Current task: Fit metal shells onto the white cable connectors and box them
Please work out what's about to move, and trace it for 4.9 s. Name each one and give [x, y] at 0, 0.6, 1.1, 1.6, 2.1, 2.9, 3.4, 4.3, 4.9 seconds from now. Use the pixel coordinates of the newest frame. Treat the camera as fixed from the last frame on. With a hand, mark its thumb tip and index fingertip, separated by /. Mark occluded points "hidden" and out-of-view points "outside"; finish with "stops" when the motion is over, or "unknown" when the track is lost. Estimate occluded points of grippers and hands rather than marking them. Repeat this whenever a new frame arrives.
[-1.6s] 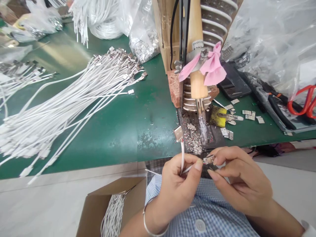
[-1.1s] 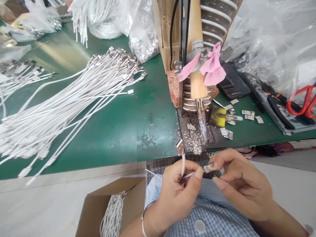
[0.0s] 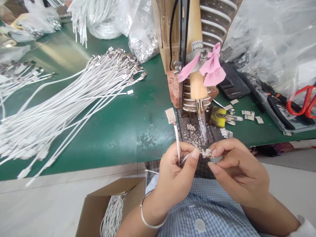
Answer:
right hand: [212, 164]/[217, 172] [209, 159]/[213, 167] [209, 158]/[214, 167] [210, 162]/[216, 170] [210, 163]/[214, 170] [212, 163]/[219, 171] [213, 164]/[219, 172] stops

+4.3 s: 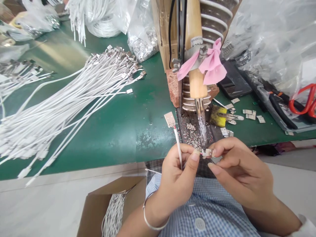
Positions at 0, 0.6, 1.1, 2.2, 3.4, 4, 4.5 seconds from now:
white cable with metal connectors: [180, 155] [182, 155] [184, 156] [183, 157] [185, 162] stops
left hand: [197, 152]/[197, 158] [198, 153]/[198, 158] [200, 154]/[199, 159] [198, 155]/[199, 159] [198, 161]/[199, 163] stops
right hand: [213, 165]/[218, 174] [214, 166]/[219, 175] [215, 165]/[221, 174] [214, 165]/[221, 173] [211, 167]/[217, 177] [214, 163]/[217, 170] [216, 161]/[217, 163]

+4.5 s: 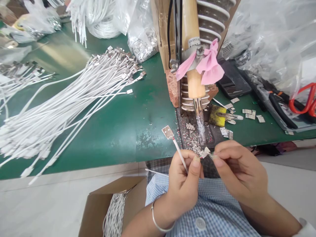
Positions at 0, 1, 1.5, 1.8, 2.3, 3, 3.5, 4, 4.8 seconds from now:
white cable with metal connectors: [183, 161] [184, 158] [184, 165] [177, 175] [168, 181] [131, 181] [134, 182] [142, 183] [153, 176]
yellow sponge in metal clip: [222, 117] [222, 117] [222, 117] [222, 117] [222, 117] [222, 116] [220, 151] [219, 142] [220, 142]
left hand: [197, 159]/[198, 162] [199, 158]/[201, 160] [200, 166]/[201, 168] [191, 176]/[194, 177] [182, 180]/[185, 182] [145, 178]/[146, 176] [148, 178]/[150, 178] [156, 182]/[157, 182] [167, 174]/[169, 178]
right hand: [215, 160]/[216, 162] [213, 159]/[213, 161] [219, 168]/[217, 170] [252, 137]/[257, 138] unknown

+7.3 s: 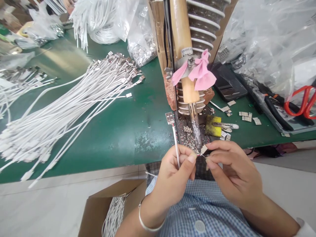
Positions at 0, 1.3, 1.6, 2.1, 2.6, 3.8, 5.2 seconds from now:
white cable with metal connectors: [178, 157] [179, 157] [180, 157] [179, 159] [178, 159] [180, 158] [188, 188]
left hand: [195, 153]/[194, 160] [196, 155]/[195, 161] [198, 156]/[195, 163] [195, 158]/[194, 166] [194, 157]/[194, 165] [196, 155]/[195, 165] [197, 193]/[195, 202]
right hand: [211, 162]/[209, 166] [211, 162]/[207, 163] [211, 162]/[207, 164] [211, 164]/[206, 167] [211, 164]/[208, 166] [210, 162]/[206, 164] [229, 175]/[226, 176]

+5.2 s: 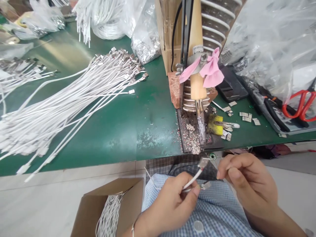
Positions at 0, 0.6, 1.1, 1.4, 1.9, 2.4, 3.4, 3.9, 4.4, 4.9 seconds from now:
white cable with metal connectors: [189, 184] [194, 196] [201, 192] [182, 218] outside outside [199, 183] [198, 184] [197, 180] [200, 170]
left hand: [197, 189]/[196, 198] [195, 200]/[194, 210] [201, 192]/[198, 199] [185, 186]/[185, 188] [69, 226]/[65, 221] [141, 197]/[143, 187] [196, 183]/[202, 189] [195, 187]/[201, 191] [193, 185]/[199, 184] [195, 175]/[202, 175]
right hand: [231, 170]/[228, 170] [216, 175]/[216, 181] [213, 186]/[211, 190] [229, 191]/[225, 194] unknown

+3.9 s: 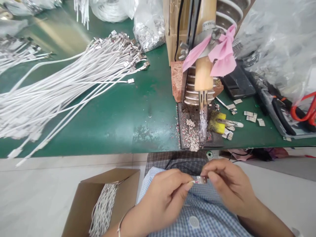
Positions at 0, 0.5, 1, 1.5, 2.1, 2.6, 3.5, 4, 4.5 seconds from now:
white cable with metal connectors: [193, 182] [192, 178] [196, 169] [197, 153] [198, 151] [198, 153] [198, 151] stops
left hand: [189, 184]/[196, 189] [187, 182]/[194, 181] [190, 173]/[198, 173] [190, 159]/[196, 158] [191, 157]/[197, 155] [188, 159]/[197, 152] [193, 156]/[199, 157] stops
right hand: [208, 175]/[203, 174] [206, 183]/[197, 183] [219, 171]/[209, 163] [212, 159]/[211, 160] [211, 157]/[210, 158] [210, 158]/[209, 158] [208, 158]/[208, 159] stops

